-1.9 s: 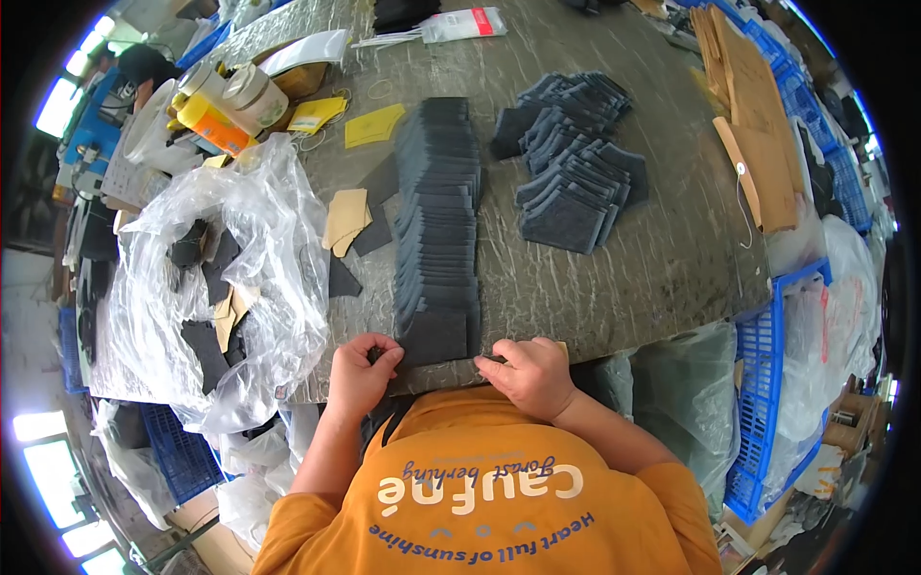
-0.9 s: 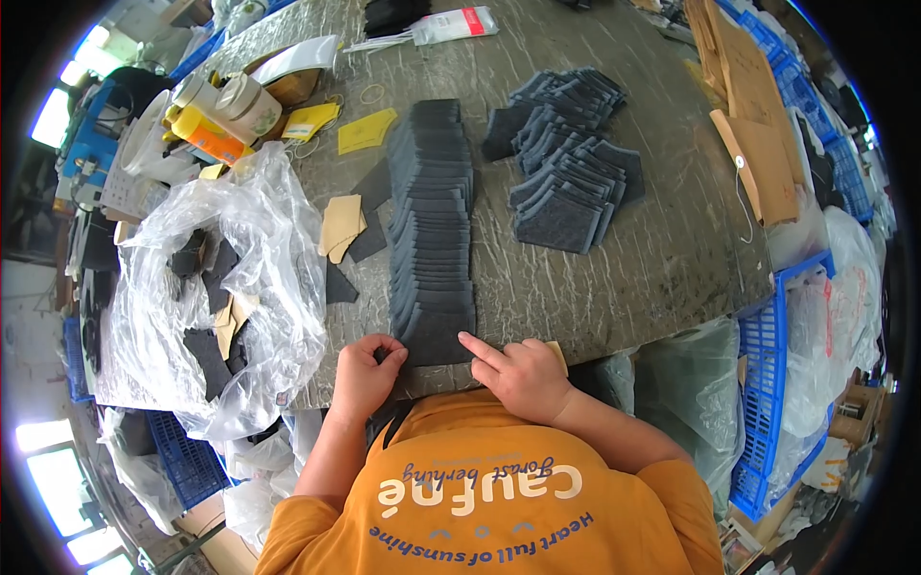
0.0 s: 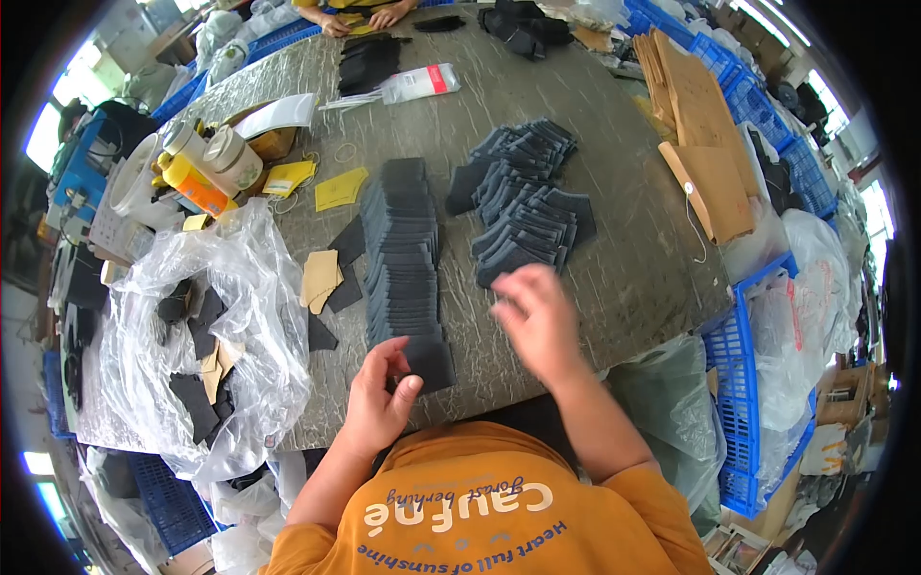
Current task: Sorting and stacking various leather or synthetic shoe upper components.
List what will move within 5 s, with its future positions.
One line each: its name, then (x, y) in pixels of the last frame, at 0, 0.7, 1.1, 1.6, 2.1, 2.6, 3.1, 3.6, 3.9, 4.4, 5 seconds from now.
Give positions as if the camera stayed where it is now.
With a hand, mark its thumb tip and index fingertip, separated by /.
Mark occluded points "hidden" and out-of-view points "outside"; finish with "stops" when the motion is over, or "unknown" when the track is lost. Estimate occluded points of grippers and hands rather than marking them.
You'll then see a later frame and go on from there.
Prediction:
dark gray shoe panel: hidden hidden hidden (451, 398) (417, 372) (419, 371) (420, 370) (436, 372) (452, 346) (519, 285) (519, 285)
bunch of tan backing papers: hidden hidden hidden (464, 375) (502, 377) (533, 378) (527, 380) (484, 361) (480, 372) (472, 391) (462, 414)
left hand: (416, 374)/(398, 339) (458, 438)/(430, 343) (434, 392)/(429, 338) (422, 397)/(424, 392) (386, 389)/(384, 393) (387, 390)/(384, 393) (390, 390)/(385, 393) (400, 393)/(391, 391) (404, 370)/(397, 374) (459, 409)/(429, 338) (399, 350)/(411, 337)
right hand: (496, 312)/(501, 287) (424, 408)/(426, 404) (426, 394)/(427, 393) (471, 354)/(454, 349) (465, 397)/(462, 393) (466, 400)/(460, 396) (465, 401)/(466, 398) (455, 370)/(457, 344) (477, 341)/(475, 323) (420, 403)/(416, 392) (445, 375)/(439, 372)

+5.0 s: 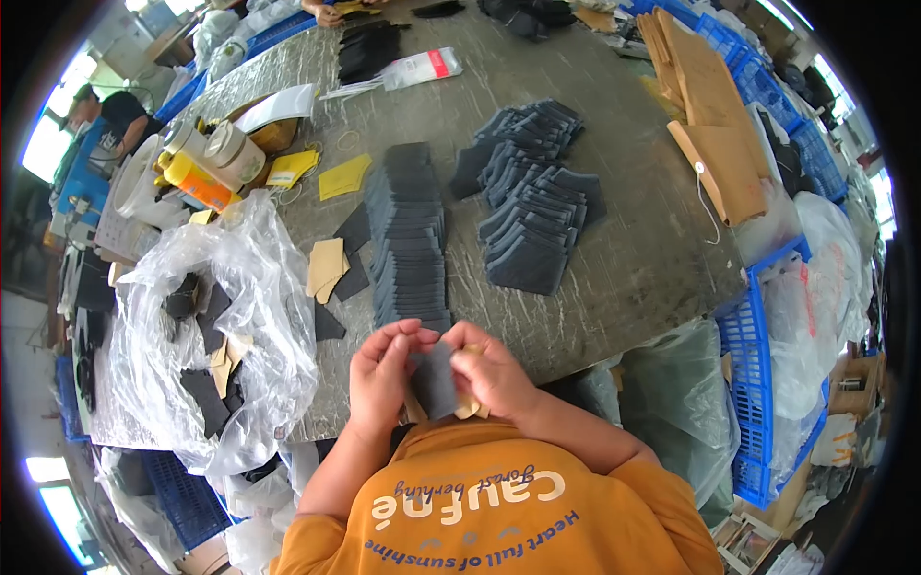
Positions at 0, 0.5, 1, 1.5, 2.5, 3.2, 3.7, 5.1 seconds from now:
dark gray shoe panel: (433, 381) (416, 346) (418, 349) (416, 349) (521, 260) (521, 273) stops
dark gray shoe panel: hidden hidden hidden hidden hidden hidden (440, 379) (421, 337)
bunch of tan backing papers: (469, 401) (529, 342) (529, 358) (527, 360) hidden hidden (480, 394) hidden
left hand: (404, 338)/(416, 324) (371, 364)/(366, 368) (383, 369)/(382, 371) (384, 370)/(384, 372) (403, 354)/(391, 345) (442, 397)/(431, 321) (420, 342)/(422, 329) (389, 365)/(385, 368)
right hand: (451, 362)/(445, 358) (550, 296)/(541, 298) (529, 313)/(532, 310) (459, 376)/(445, 360) (531, 276)/(541, 253) (423, 396)/(429, 386) (455, 355)/(441, 351) (467, 356)/(463, 346)

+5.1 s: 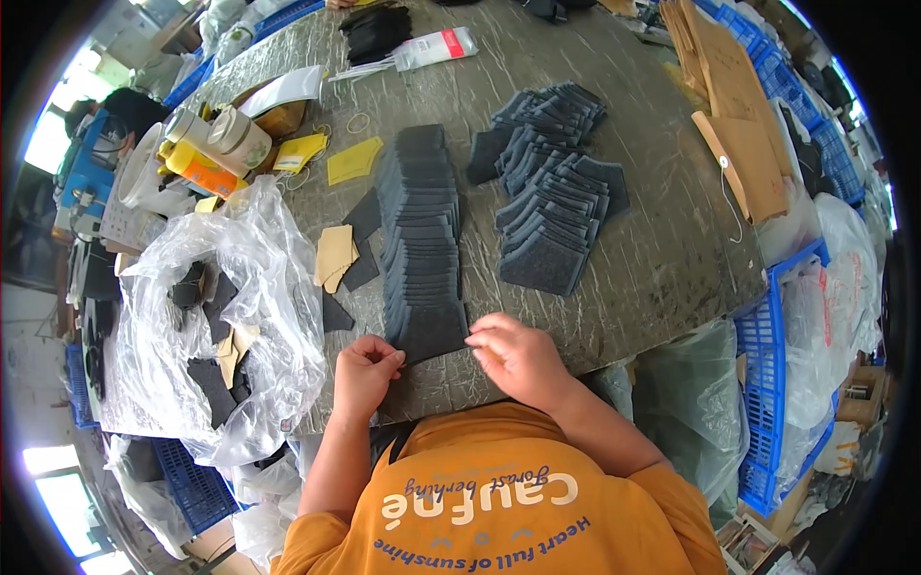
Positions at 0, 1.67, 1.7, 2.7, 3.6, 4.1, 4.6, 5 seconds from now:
dark gray shoe panel: (433, 332) (553, 278) stops
dark gray shoe panel: hidden hidden hidden (412, 358) (451, 384) (484, 393) (418, 329) (426, 325)
bunch of tan backing papers: hidden hidden hidden hidden (487, 387) (498, 367) (673, 370) hidden
left hand: (400, 356)/(395, 360) (464, 403)/(443, 305) (464, 404)/(446, 305) (379, 324)/(427, 297) (447, 371)/(461, 326) (455, 380)/(453, 377) (385, 349)/(381, 354) (396, 345)/(391, 351)
right hand: (481, 350)/(477, 340) (439, 389)/(444, 380) (439, 388)/(444, 379) (443, 384)/(449, 369) (459, 359)/(456, 363) (498, 352)/(482, 355) (694, 370)/(708, 365) (672, 302)/(682, 291)

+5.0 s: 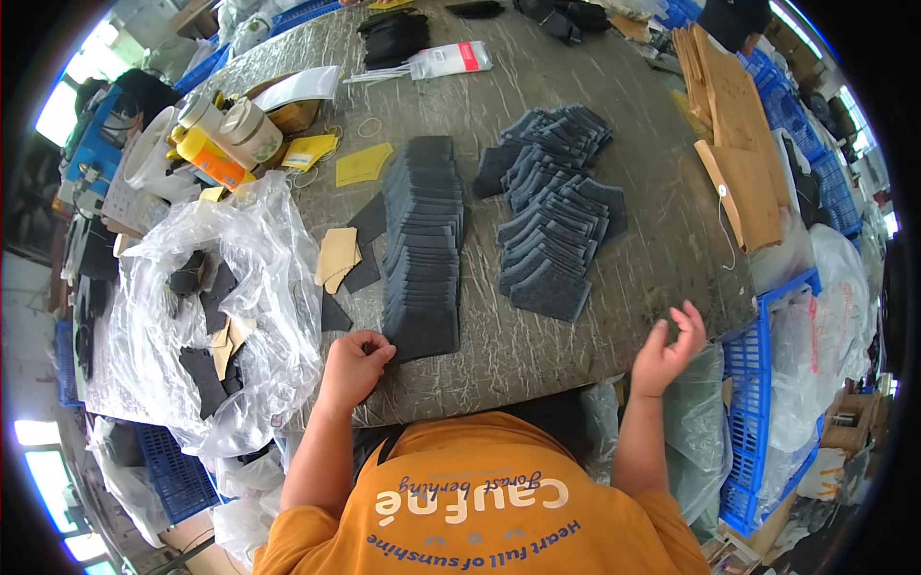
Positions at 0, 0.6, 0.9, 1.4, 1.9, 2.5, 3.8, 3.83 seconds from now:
dark gray shoe panel: (422, 332) (419, 334) (416, 333) (535, 298) (543, 302) stops
dark gray shoe panel: hidden hidden hidden hidden hidden (437, 388) (426, 327) (426, 328)
left hand: (391, 349)/(385, 355) (388, 351)/(384, 353) (391, 349)/(383, 354) (415, 339)/(401, 322) (466, 415)/(434, 311) (421, 360)/(447, 323) (394, 344)/(390, 347) (394, 344)/(390, 347)
right hand: (663, 324)/(673, 313) (451, 404)/(437, 355) (449, 390)/(440, 353) (553, 295)/(557, 280) (436, 395)/(443, 384) (448, 380)/(449, 379) (485, 340)/(487, 332) (479, 345)/(480, 334)

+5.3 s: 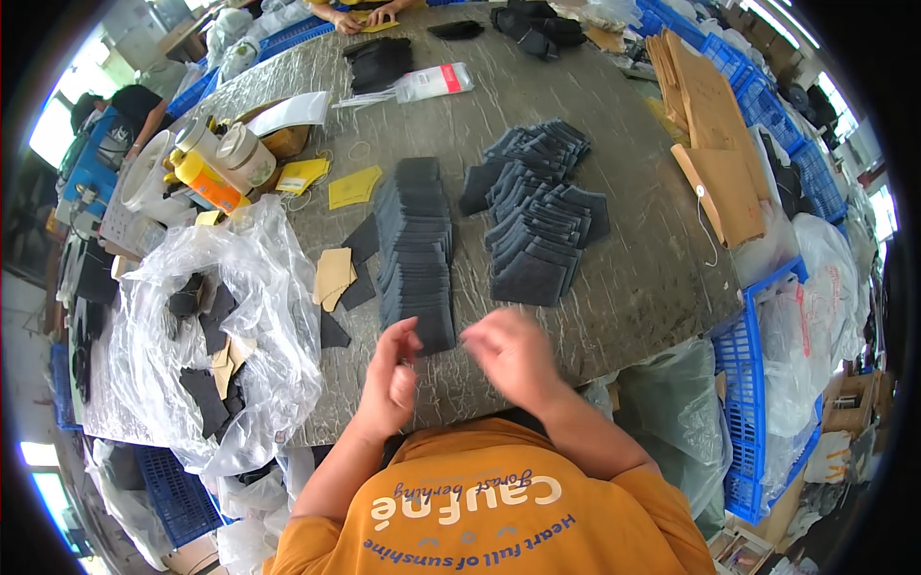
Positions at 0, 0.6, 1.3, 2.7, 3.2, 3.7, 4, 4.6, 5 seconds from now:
dark gray shoe panel: hidden hidden (486, 367) (409, 367) (415, 365) (415, 363) (417, 365) (414, 358) (528, 276)
left hand: (423, 366)/(411, 325) (450, 419)/(432, 312) (449, 383)/(462, 380) (377, 378)/(378, 381) (384, 378)/(384, 380) (384, 377)/(384, 380) (387, 378)/(385, 380) (384, 372)/(379, 366) (366, 325)/(361, 302)
right hand: (475, 341)/(481, 332) (437, 388)/(436, 386) (541, 327)/(527, 328) (486, 369)/(485, 363) (474, 382)/(475, 374) (460, 400)/(450, 371) (451, 414)/(439, 372) (428, 391)/(429, 362) (536, 290)/(550, 250)

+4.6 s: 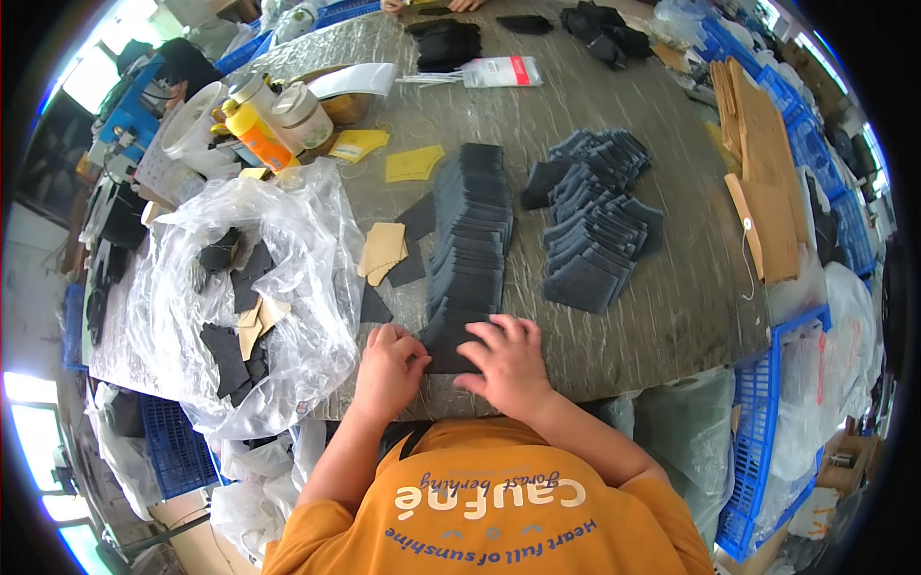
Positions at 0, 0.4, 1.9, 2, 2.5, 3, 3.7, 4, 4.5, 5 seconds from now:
dark gray shoe panel: (453, 346) (576, 282) (579, 294) stops
small stack of tan-backed pieces: (383, 250) (383, 250) (473, 265) (486, 279) (500, 290) (451, 275) (471, 304) (458, 323) (451, 332) (467, 369)
black fabric piece: (417, 217) (417, 217) hidden hidden hidden (427, 261) hidden hidden hidden hidden
left hand: (419, 355)/(415, 350) (407, 306)/(405, 282) (447, 271)/(441, 275) (466, 289)/(459, 293) (353, 274)/(358, 268) (395, 239)/(391, 237) (404, 249)/(396, 234) (386, 264)/(384, 253) (378, 304)/(386, 288) (414, 364)/(421, 341)
right hand: (461, 381)/(467, 352) (583, 295)/(603, 258) (510, 280)/(501, 272) (501, 287)/(495, 275) (505, 294)/(505, 280) (453, 281)/(458, 271) (480, 301)/(476, 296) (469, 323)/(473, 311) (461, 334)/(469, 323) (473, 374)/(482, 360)

